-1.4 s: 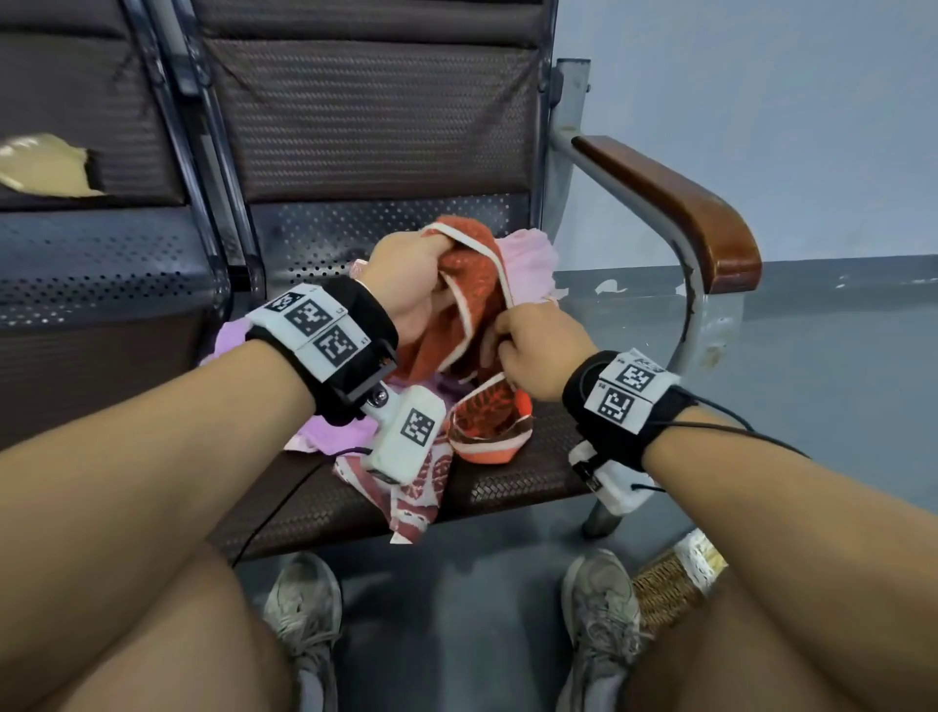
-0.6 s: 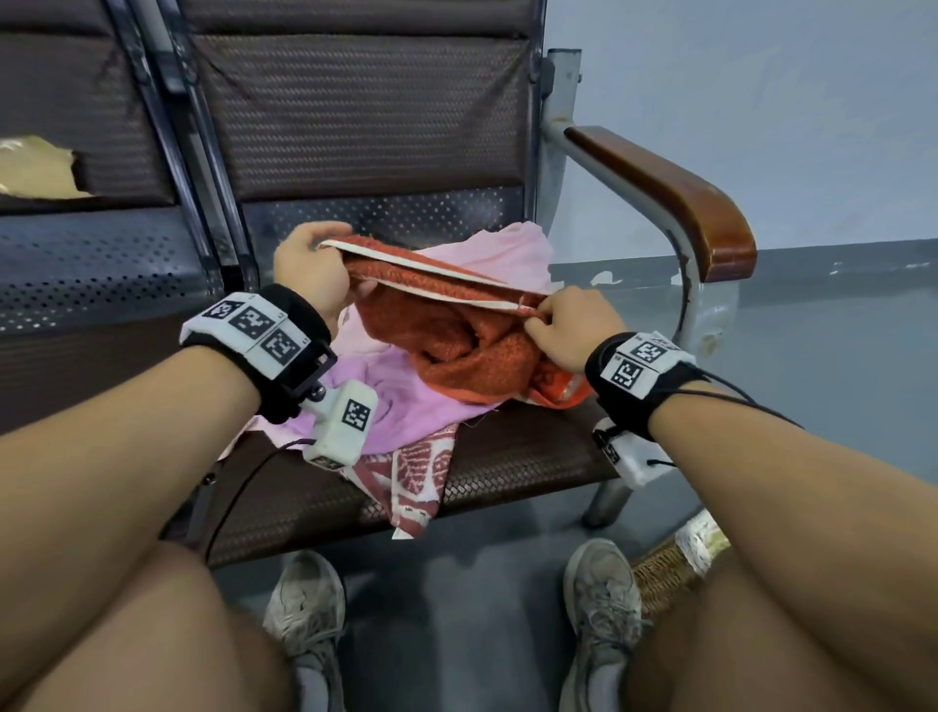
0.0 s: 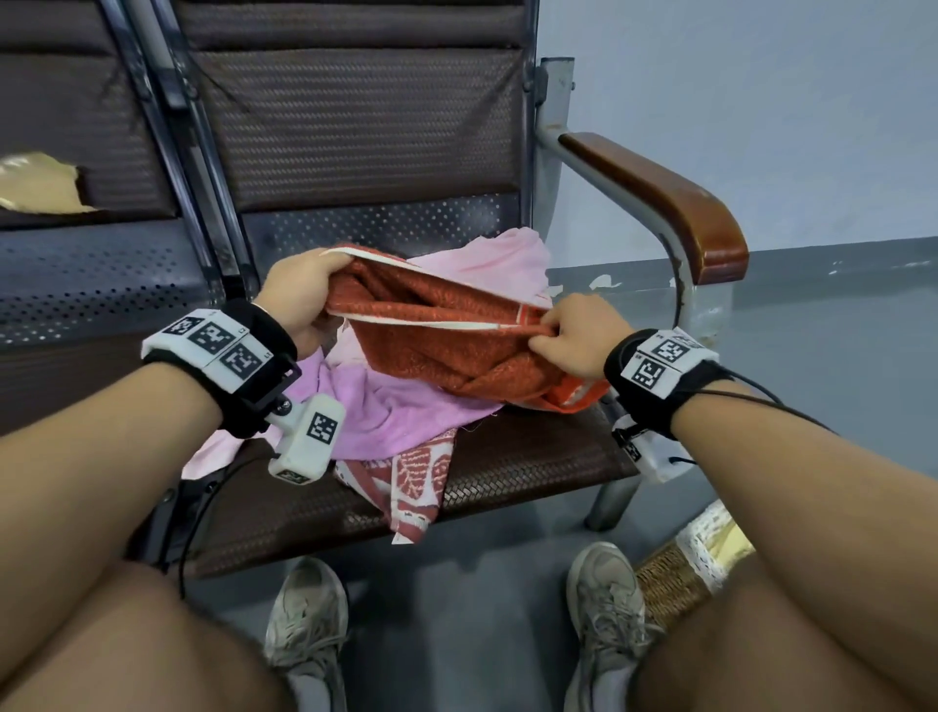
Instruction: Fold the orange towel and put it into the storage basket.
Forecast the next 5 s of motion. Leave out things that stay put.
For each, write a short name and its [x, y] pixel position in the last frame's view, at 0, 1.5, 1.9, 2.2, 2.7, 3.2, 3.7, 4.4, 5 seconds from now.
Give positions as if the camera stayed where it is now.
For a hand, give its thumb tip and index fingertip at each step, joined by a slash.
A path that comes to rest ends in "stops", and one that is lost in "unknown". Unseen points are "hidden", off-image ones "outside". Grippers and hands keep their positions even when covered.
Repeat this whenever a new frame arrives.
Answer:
orange towel: [454, 335] [428, 283] [466, 245] [460, 287] [493, 268] [489, 296] [487, 144] [468, 391] [471, 366]
left hand: [352, 260]/[362, 261] [312, 124]/[296, 112] [278, 59]/[294, 118] [308, 98]/[296, 157] [506, 124]/[515, 144] [457, 160]/[465, 163] [435, 45]/[445, 20] [414, 351]/[417, 357] [422, 348]/[415, 346]
right hand: [532, 337]/[557, 355] [567, 242]/[579, 250] [588, 124]/[582, 159] [576, 157]/[585, 184] [500, 97]/[482, 137] [504, 161]/[501, 177] [549, 86]/[558, 104] [528, 396]/[516, 388] [506, 352]/[512, 324]

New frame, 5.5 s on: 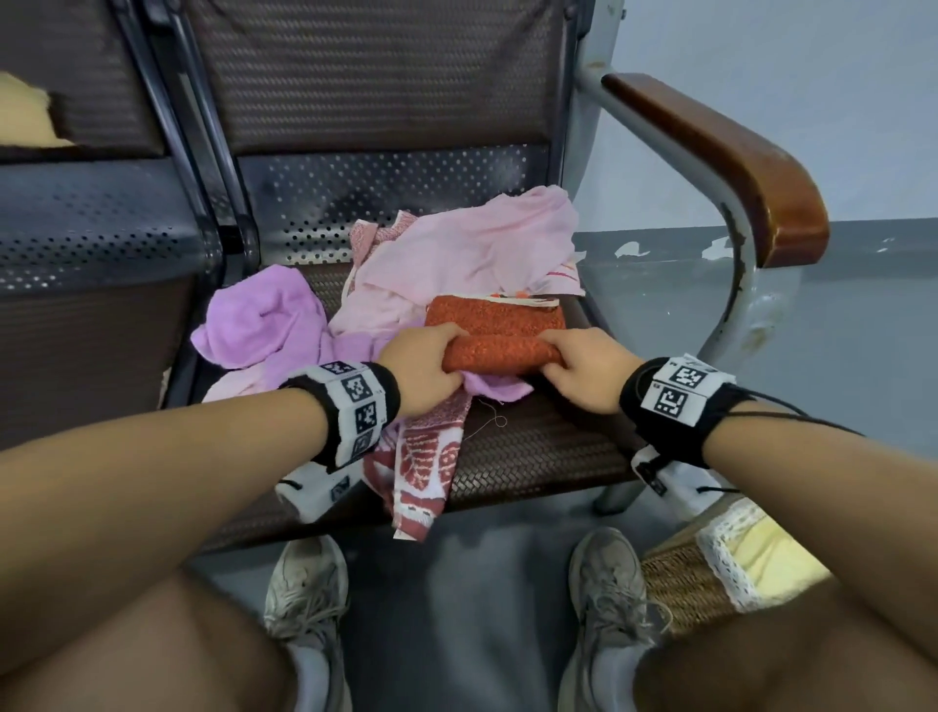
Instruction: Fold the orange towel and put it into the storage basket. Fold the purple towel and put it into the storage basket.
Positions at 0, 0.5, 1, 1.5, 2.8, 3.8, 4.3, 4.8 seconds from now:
orange towel: [495, 335] [521, 362] [526, 353] [510, 320] [788, 573] hidden hidden [777, 585]
purple towel: [278, 330] [278, 330] [278, 330] [278, 330] [278, 330] [278, 330] [410, 387] [454, 301]
left hand: [465, 374]/[472, 336] [467, 340]/[458, 334] [471, 386]/[489, 327] [481, 301]/[468, 256] [794, 541]/[775, 542] [471, 379]/[480, 353] [410, 359]/[409, 364] [404, 309]/[398, 335]
right hand: [546, 367]/[536, 363] [566, 358]/[563, 353] [550, 318]/[568, 293] [505, 352]/[521, 326] [806, 555]/[793, 563] [481, 358]/[469, 357] [445, 379]/[464, 375] [554, 261]/[550, 257]

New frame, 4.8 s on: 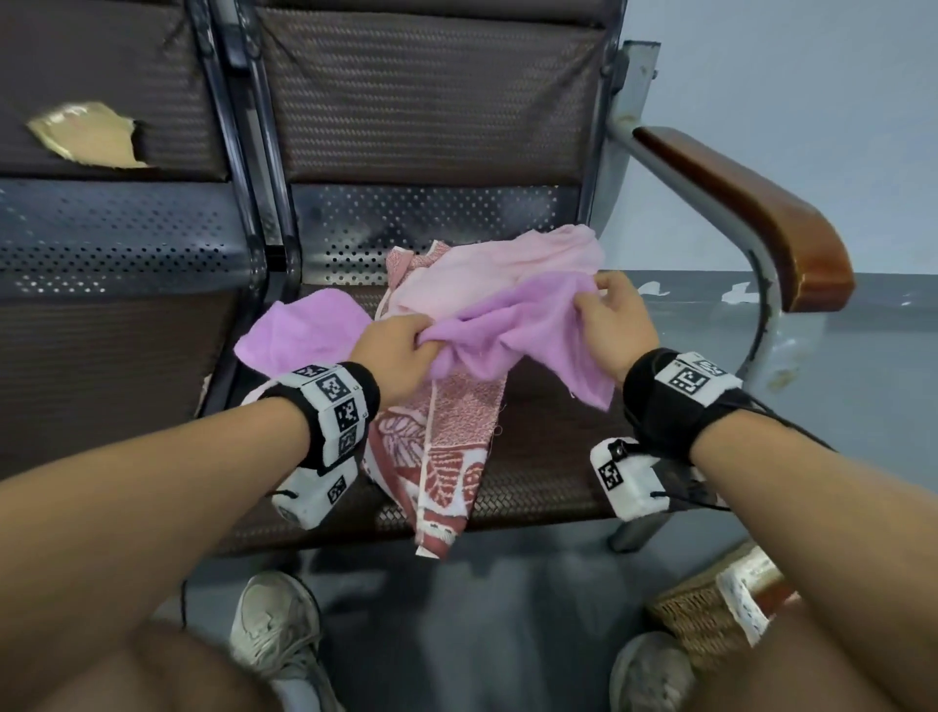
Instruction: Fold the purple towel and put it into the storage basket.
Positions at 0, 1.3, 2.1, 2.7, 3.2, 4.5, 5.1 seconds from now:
purple towel: [491, 326] [549, 398] [528, 365] [523, 360] [511, 353] [475, 348] [484, 318]
left hand: [439, 332]/[432, 356] [506, 348]/[498, 348] [460, 252]/[474, 270] [441, 248]/[471, 239] [455, 229]/[486, 226] [370, 214]/[397, 237] [317, 211]/[345, 194]
right hand: [584, 295]/[579, 291] [577, 378]/[561, 353] [585, 353]/[597, 355] [572, 350]/[604, 357] [548, 359]/[532, 355] [502, 368]/[544, 390] [558, 274]/[566, 306]

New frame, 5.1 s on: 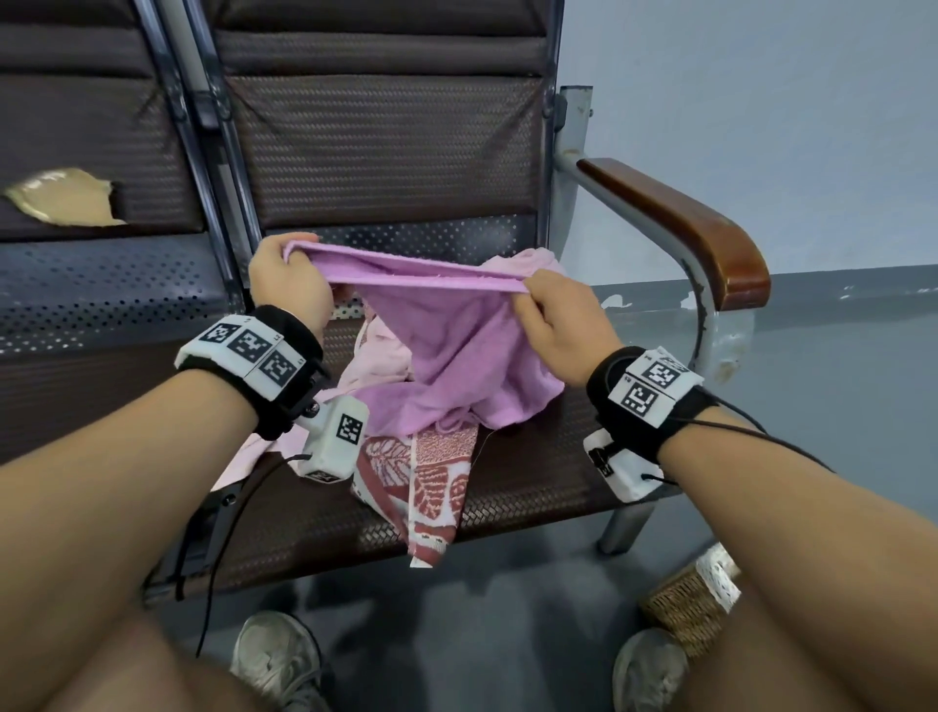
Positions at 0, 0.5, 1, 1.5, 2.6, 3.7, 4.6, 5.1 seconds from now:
purple towel: [454, 338] [433, 365] [444, 346] [475, 278] [531, 287] [515, 339] [499, 396] [501, 393]
left hand: [294, 254]/[320, 237] [295, 283]/[317, 263] [277, 271]/[290, 294] [326, 168]/[292, 154] [462, 167]/[476, 141] [452, 341]/[442, 350] [441, 344]/[432, 331] [445, 419]/[452, 412]
right hand: [517, 294]/[527, 321] [531, 368]/[540, 388] [565, 310]/[562, 295] [634, 178]/[609, 203] [559, 197]/[538, 202] [579, 330]/[576, 343] [550, 352]/[551, 346] [539, 458]/[530, 401]

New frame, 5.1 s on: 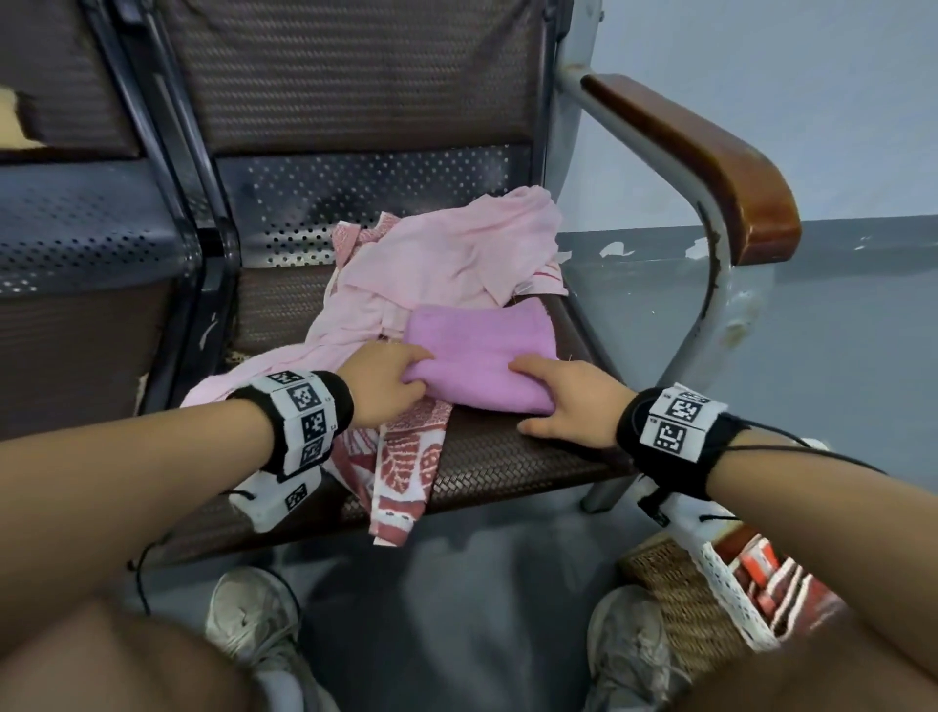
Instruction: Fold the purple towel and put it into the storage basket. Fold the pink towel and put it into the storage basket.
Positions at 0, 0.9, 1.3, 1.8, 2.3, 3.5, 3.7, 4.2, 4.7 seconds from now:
purple towel: [481, 355] [499, 374] [470, 358] [604, 327] outside outside hidden hidden hidden
pink leaf-patterned towel: [399, 462] [399, 462] [399, 462] [399, 462] [399, 462] [399, 462] [399, 462] [385, 441] [388, 387]
left hand: [419, 382]/[427, 373] [440, 413]/[459, 354] [449, 328]/[446, 310] [601, 280]/[595, 276] outside [901, 460]/[920, 472] [695, 354]/[702, 354] [412, 421]/[378, 424] [393, 325]/[397, 340]
right hand: [521, 426]/[515, 362] [540, 343]/[546, 333] [485, 378]/[495, 338] [603, 291]/[600, 267] outside [896, 471]/[867, 485] [697, 361]/[683, 373] [409, 397]/[404, 378] [432, 370]/[414, 331]

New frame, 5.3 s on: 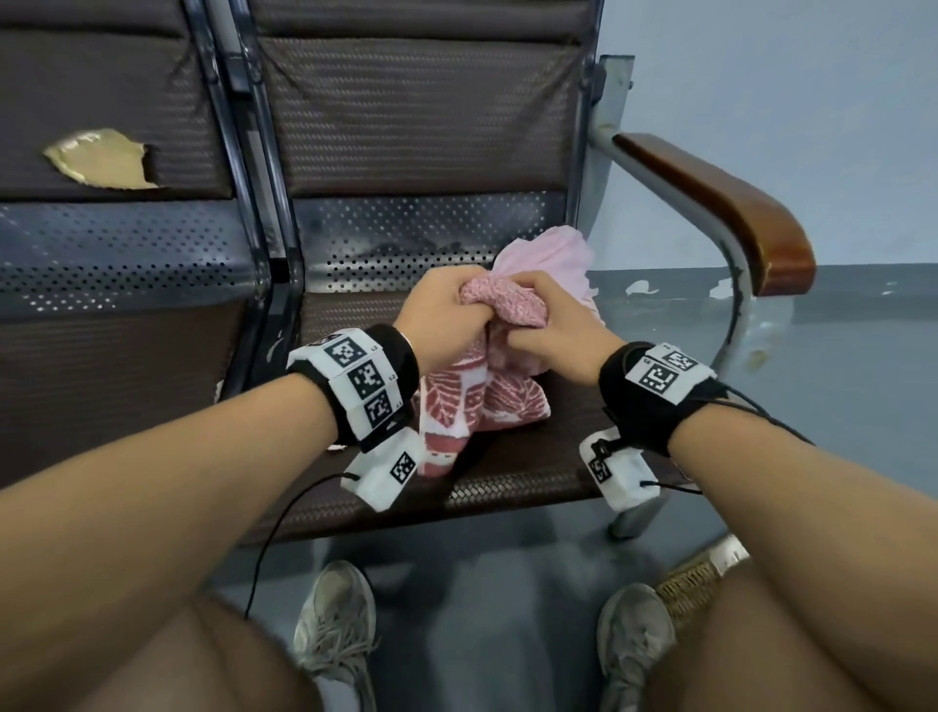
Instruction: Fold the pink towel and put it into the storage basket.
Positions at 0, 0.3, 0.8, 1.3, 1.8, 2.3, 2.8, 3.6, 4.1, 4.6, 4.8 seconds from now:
pink leaf-patterned towel: [481, 367] [479, 347] [519, 350] [513, 363] [525, 369] [530, 362] [509, 328] [502, 352] [518, 339] [496, 344] [497, 328]
left hand: [479, 311]/[502, 305] [463, 299]/[475, 278] [505, 271]/[540, 245] [490, 298]/[524, 287] [556, 321]/[544, 310] [531, 313]/[512, 311] [460, 224]/[466, 242] [451, 238]/[443, 242] [421, 235]/[427, 253] [372, 261]/[400, 242] [341, 239]/[375, 222]
right hand: [500, 339]/[498, 294] [526, 318]/[525, 319] [557, 333]/[538, 304] [543, 378]/[541, 314] [525, 357]/[577, 296] [579, 287]/[602, 311] [572, 316]/[562, 270] [540, 373]/[563, 387] [548, 296]/[568, 312] [585, 306]/[604, 336] [591, 271]/[597, 289]

